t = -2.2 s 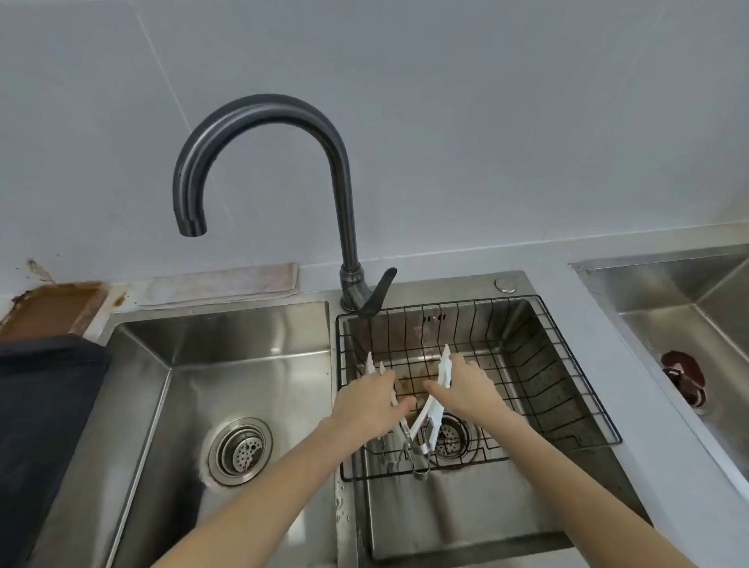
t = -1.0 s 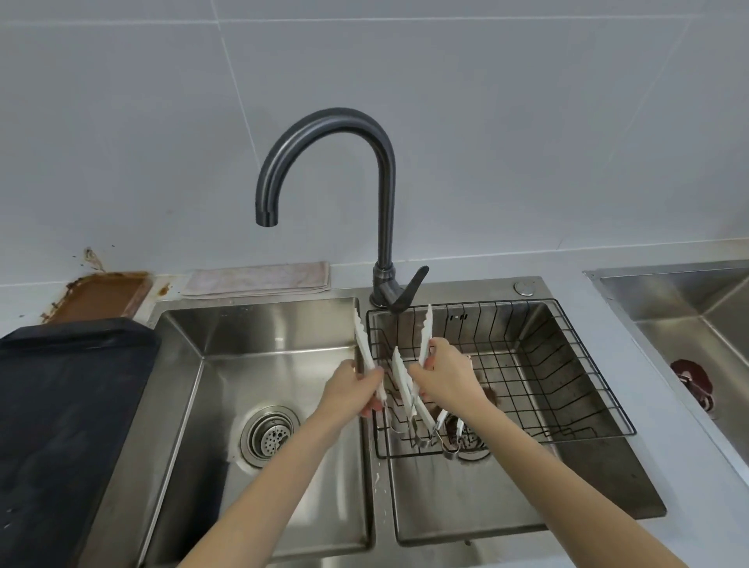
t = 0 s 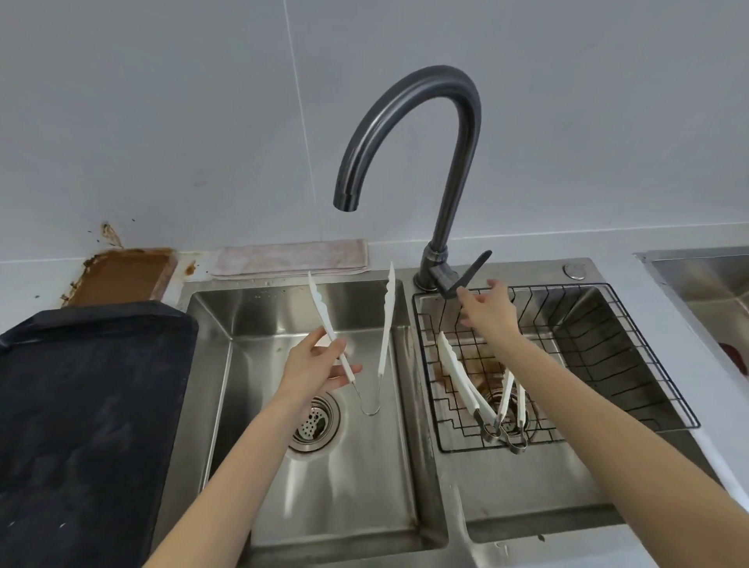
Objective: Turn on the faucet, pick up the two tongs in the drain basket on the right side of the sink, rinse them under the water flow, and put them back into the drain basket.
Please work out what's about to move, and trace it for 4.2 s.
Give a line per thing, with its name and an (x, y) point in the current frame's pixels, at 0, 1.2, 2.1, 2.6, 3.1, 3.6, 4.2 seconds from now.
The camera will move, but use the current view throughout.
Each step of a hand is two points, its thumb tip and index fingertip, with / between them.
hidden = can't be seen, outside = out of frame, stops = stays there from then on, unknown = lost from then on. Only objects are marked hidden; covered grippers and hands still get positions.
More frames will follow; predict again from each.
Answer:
white tongs with metal hinge: (357, 342) (348, 337) (353, 356) (360, 372) (336, 393) (333, 391) (346, 392)
left hand: (345, 337)/(334, 321) (334, 337)/(325, 319) (338, 338)/(335, 336) (337, 297)/(351, 314) (293, 342)/(295, 355) (303, 355)/(328, 357) (330, 340)/(336, 340)
right hand: (460, 285)/(485, 277) (475, 269)/(479, 266) (367, 358)/(363, 355) (368, 369)/(360, 367) (347, 323)/(340, 326) (318, 321)/(320, 324) (337, 311)/(324, 304)

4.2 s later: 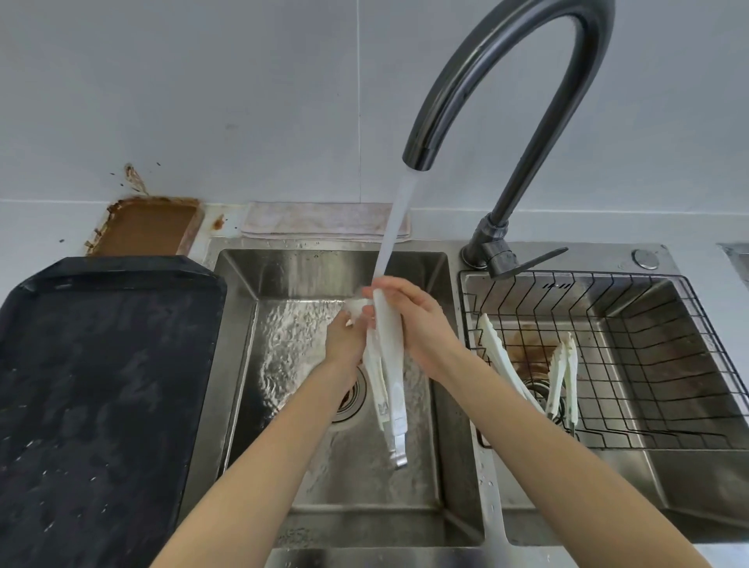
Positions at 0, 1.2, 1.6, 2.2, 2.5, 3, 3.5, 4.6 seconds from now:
white tongs with metal hinge: (385, 375) (394, 332) (400, 350) (381, 384) (375, 402) (377, 406) (376, 407) (384, 419)
left hand: (368, 315)/(373, 314) (339, 319)/(338, 297) (375, 289)/(380, 278) (351, 326)/(346, 329) (346, 357)/(343, 353) (357, 381)/(354, 370) (356, 384)/(355, 376) (497, 346)/(489, 325)
right hand: (383, 287)/(370, 279) (350, 240)/(349, 242) (422, 249)/(410, 254) (400, 355)/(402, 358) (392, 374)/(395, 384) (394, 395)/(391, 391) (401, 393)/(397, 385) (555, 361)/(549, 347)

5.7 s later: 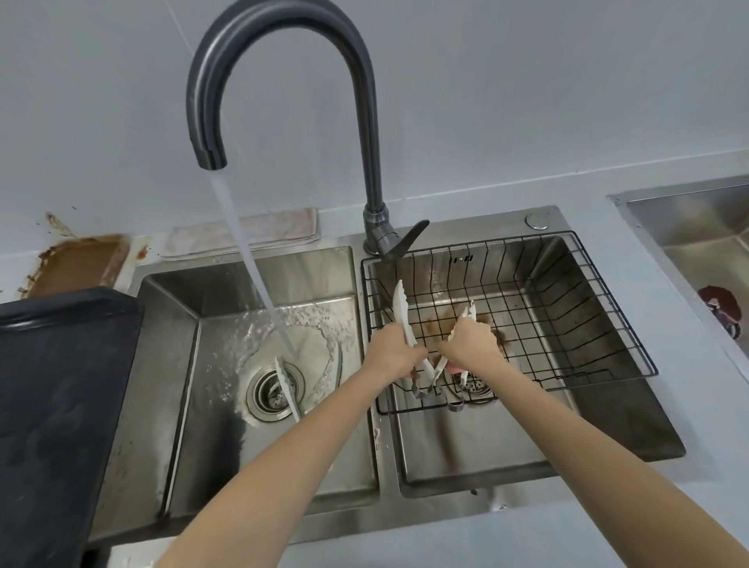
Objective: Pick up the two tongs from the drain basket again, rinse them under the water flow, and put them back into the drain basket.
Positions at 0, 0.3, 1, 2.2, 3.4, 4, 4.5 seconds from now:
white tongs with metal hinge: (433, 348) (427, 344) (335, 358) (285, 363) (269, 376) (238, 351) (234, 350)
left hand: (418, 348)/(417, 343) (410, 348)/(411, 332) (297, 336)/(298, 323) (247, 284)/(266, 311) (240, 354)/(254, 353) (214, 297)/(213, 307) (206, 294)/(204, 308)
right hand: (446, 341)/(453, 346) (436, 329)/(442, 340) (343, 345)/(363, 320) (295, 352)/(291, 354) (253, 302)/(270, 306) (275, 290)/(259, 304) (265, 289)/(261, 282)

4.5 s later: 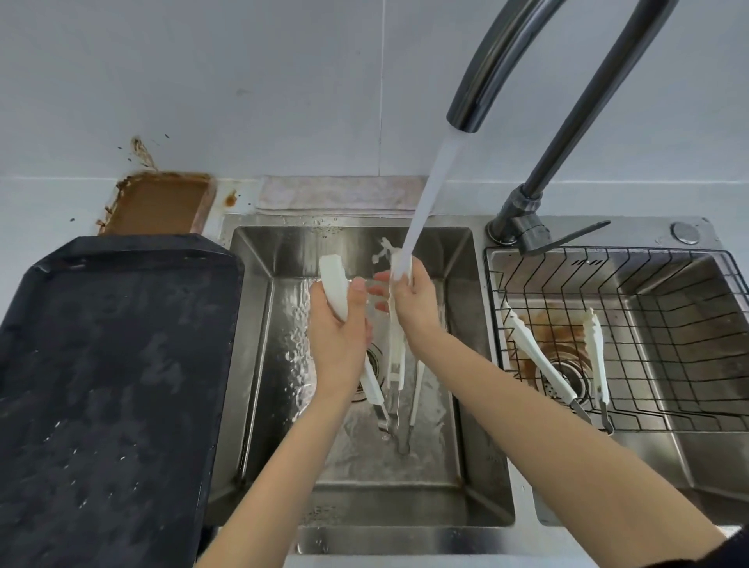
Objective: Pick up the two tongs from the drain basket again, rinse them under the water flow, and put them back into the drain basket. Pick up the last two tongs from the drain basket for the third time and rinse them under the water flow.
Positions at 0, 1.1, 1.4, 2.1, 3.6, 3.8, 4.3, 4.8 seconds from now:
white tongs with metal hinge: (376, 340) (418, 331) (401, 351) (397, 408) (395, 394) (399, 405) stops
left hand: (357, 273)/(353, 289) (384, 235)/(401, 254) (378, 314)/(368, 308) (373, 398)/(359, 379) (366, 371)/(365, 357) (380, 359)/(373, 333) (472, 324)/(471, 294) (560, 354)/(542, 344)
right hand: (393, 269)/(388, 260) (423, 320)/(422, 313) (425, 333)/(428, 321) (425, 395)/(426, 391) (425, 379)/(432, 370) (427, 366)/(436, 344) (536, 331)/(535, 299) (592, 361)/(601, 353)

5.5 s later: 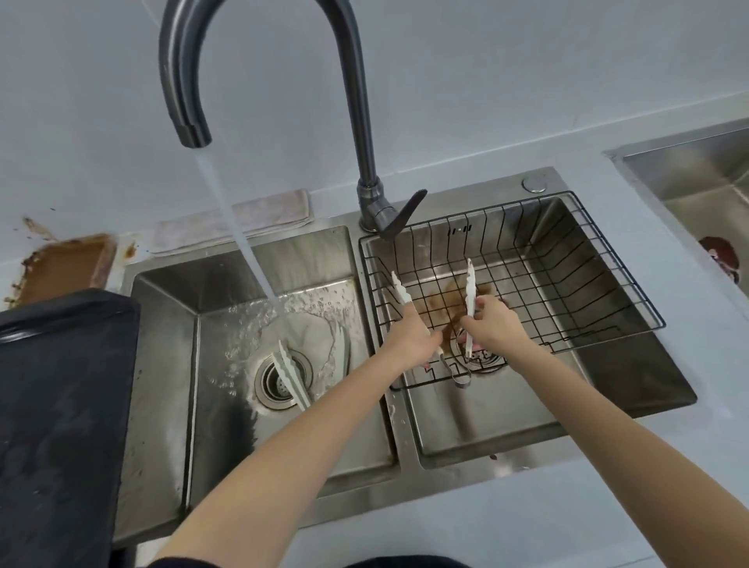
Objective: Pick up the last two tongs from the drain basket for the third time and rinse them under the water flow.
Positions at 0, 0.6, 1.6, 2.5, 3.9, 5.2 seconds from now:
white tongs with metal hinge: (445, 320) (356, 321) (321, 326) (287, 348) (256, 347) (297, 352)
left hand: (436, 328)/(414, 307) (327, 320)/(321, 312) (270, 283)/(285, 295) (210, 275)/(232, 307) (211, 268)/(213, 298) (265, 288)/(288, 291)
right hand: (463, 318)/(467, 304) (368, 318)/(379, 284) (326, 319)/(343, 283) (295, 303)/(306, 289) (280, 287)/(254, 303) (272, 297)/(274, 304)

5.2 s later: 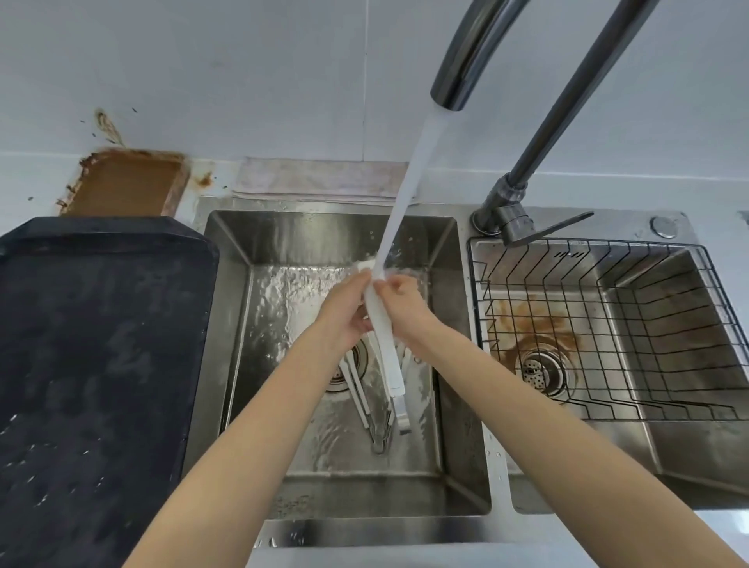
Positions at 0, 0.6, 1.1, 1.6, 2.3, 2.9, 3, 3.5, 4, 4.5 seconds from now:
white tongs with metal hinge: (374, 388) (374, 388) (374, 388) (374, 388) (374, 388) (374, 388) (374, 388) (374, 388) (376, 378) (390, 370)
white tongs with metal hinge: (373, 399) (373, 399) (373, 399) (373, 399) (373, 399) (373, 399) (373, 399) (373, 399) (376, 390) (388, 380)
white tongs with metal hinge: (382, 345) (388, 329) (353, 343) (385, 344) (382, 372) (378, 405) (378, 406) (377, 403) (378, 403) (386, 393)
left hand: (370, 270)/(387, 277) (324, 244)/(345, 267) (284, 284)/(294, 297) (369, 275)/(359, 273) (361, 349)/(349, 314) (346, 381)/(336, 355) (345, 382)/(335, 357) (355, 381)/(340, 375) (370, 386)/(332, 368) (382, 372)/(359, 345)
right hand: (373, 281)/(368, 287) (403, 293)/(396, 301) (366, 249)/(363, 262) (407, 271)/(388, 278) (406, 330)/(410, 307) (405, 363)/(412, 349) (406, 363)/(415, 349) (405, 368)/(424, 363) (386, 386)/(416, 370) (392, 375)/(415, 369)

